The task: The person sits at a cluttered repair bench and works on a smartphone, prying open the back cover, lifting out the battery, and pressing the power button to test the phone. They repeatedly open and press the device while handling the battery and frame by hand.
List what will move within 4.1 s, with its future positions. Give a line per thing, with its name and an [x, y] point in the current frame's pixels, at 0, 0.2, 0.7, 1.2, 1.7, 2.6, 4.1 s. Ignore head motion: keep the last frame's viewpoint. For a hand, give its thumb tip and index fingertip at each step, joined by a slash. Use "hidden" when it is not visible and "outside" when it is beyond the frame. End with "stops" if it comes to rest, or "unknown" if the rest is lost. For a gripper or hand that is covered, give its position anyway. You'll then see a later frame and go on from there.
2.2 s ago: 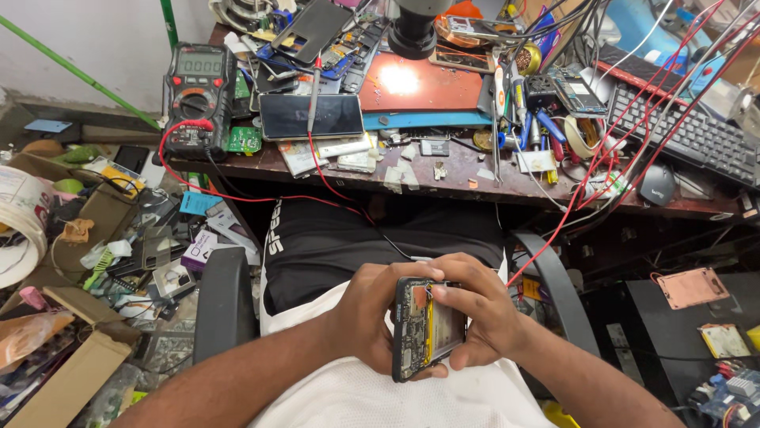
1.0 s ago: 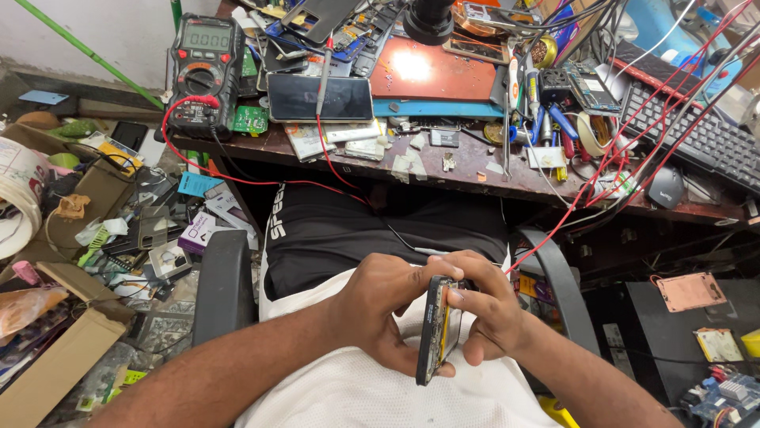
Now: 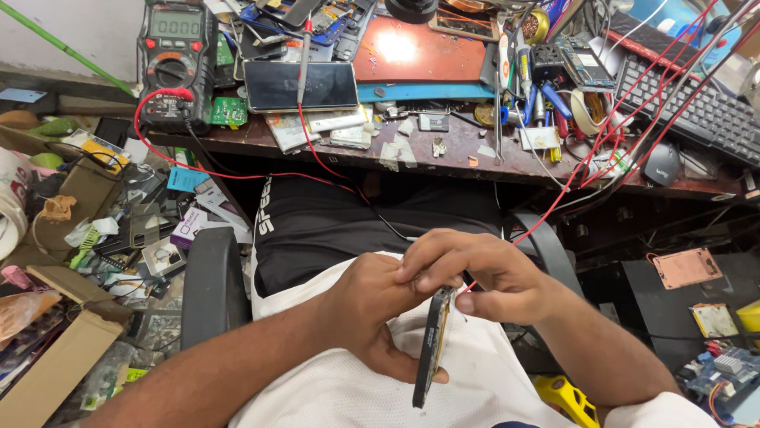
left hand: [440, 374]/[450, 285] [442, 378]/[458, 281] [442, 377]/[453, 288] [441, 377]/[451, 287] [441, 377]/[446, 300] [444, 376]/[459, 290] [446, 381]/[462, 304]
right hand: [465, 303]/[429, 291] [457, 307]/[433, 303] [456, 304]/[434, 301] [452, 309]/[432, 302] [445, 316]/[432, 302] [459, 316]/[443, 309] [458, 320]/[445, 313]

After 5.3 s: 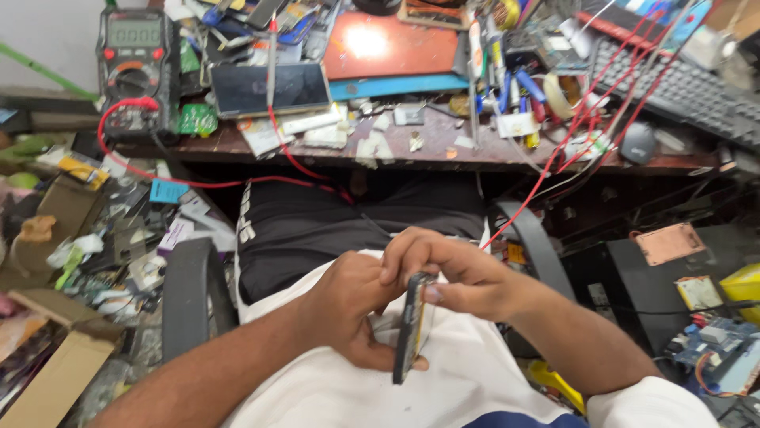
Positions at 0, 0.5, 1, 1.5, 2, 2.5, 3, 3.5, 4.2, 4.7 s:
opened black smartphone: [413, 327] [393, 262] [371, 217] [371, 215] stops
left hand: [416, 363]/[428, 274] [398, 307]/[397, 244] [377, 232]/[375, 213] [379, 230]/[376, 211] [380, 229]/[377, 211] [380, 229]/[379, 211] [381, 230]/[380, 210] [382, 231]/[382, 210] [383, 230]/[382, 210] [381, 228]/[379, 199]
right hand: [425, 296]/[415, 288] [404, 252]/[378, 216] [388, 249]/[371, 179] [385, 261]/[368, 176] [386, 261]/[367, 176] [387, 262]/[368, 176] [388, 262]/[368, 177] [388, 262]/[370, 176] [388, 259]/[370, 175] [383, 258]/[376, 177]

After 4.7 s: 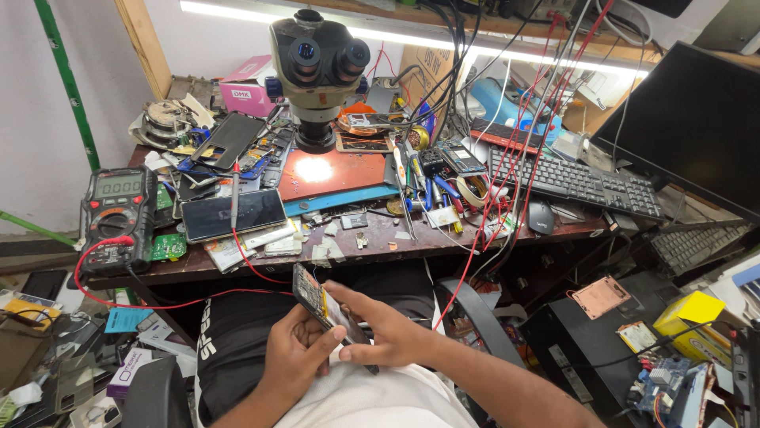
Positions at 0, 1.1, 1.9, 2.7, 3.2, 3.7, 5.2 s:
left hand: [340, 330]/[337, 302] [352, 343]/[340, 293] [345, 348]/[333, 300] [343, 345]/[333, 299] [342, 346]/[332, 301] [343, 344]/[330, 297] [337, 335]/[329, 297]
right hand: [344, 358]/[330, 284] [351, 356]/[331, 316] [346, 361]/[328, 323] [346, 359]/[324, 320] [343, 361]/[322, 322] [345, 359]/[323, 319] [341, 353]/[318, 310]

